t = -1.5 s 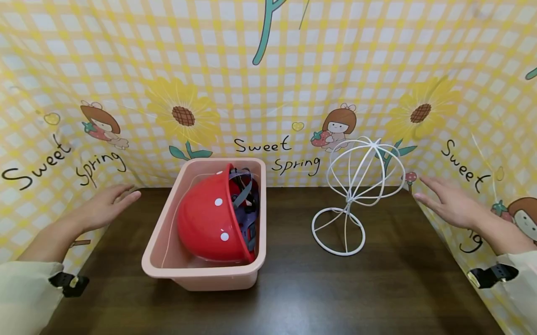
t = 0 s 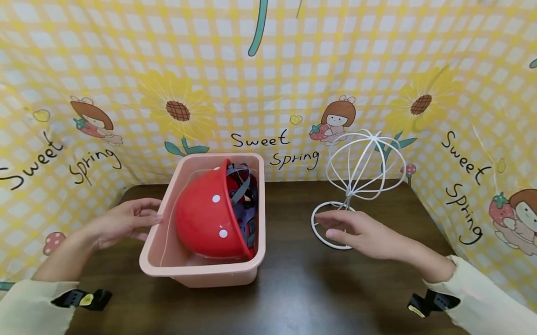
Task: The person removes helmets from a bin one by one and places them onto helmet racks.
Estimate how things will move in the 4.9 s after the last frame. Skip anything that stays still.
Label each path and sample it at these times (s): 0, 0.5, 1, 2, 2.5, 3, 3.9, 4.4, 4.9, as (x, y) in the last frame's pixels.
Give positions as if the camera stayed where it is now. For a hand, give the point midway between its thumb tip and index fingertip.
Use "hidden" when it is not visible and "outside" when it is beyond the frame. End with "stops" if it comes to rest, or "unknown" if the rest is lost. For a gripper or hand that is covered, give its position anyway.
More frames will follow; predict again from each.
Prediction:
red hard hat: (212, 212) (212, 212) (212, 212) (212, 210) (214, 204) (216, 186) (227, 159) (233, 138) (229, 131)
left hand: (157, 210) (158, 210) (158, 211) (159, 211) (159, 211) (159, 211) (150, 192) (180, 185) (192, 170)
right hand: (311, 224) (259, 223) (224, 219) (219, 216) (231, 193) (239, 176) (263, 155) (270, 150) (269, 154)

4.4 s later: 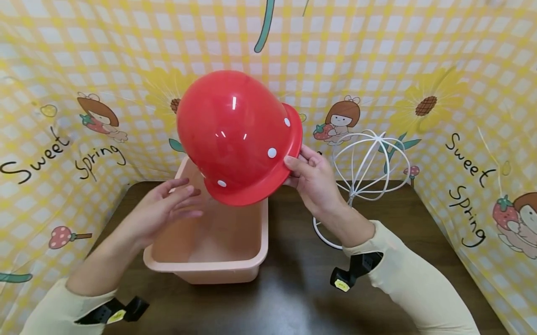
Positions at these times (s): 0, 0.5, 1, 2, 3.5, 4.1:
red hard hat: (237, 137) (234, 130) (239, 131) (253, 128) (371, 122) (373, 143)
left hand: (184, 183) (197, 168) (195, 161) (208, 157) (316, 149) (319, 162)
right hand: (274, 149) (273, 154) (271, 160) (287, 154) (396, 151) (392, 172)

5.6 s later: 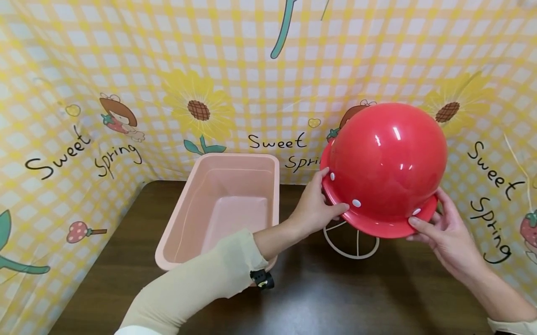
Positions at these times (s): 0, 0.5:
right hand: (407, 199) (421, 197)

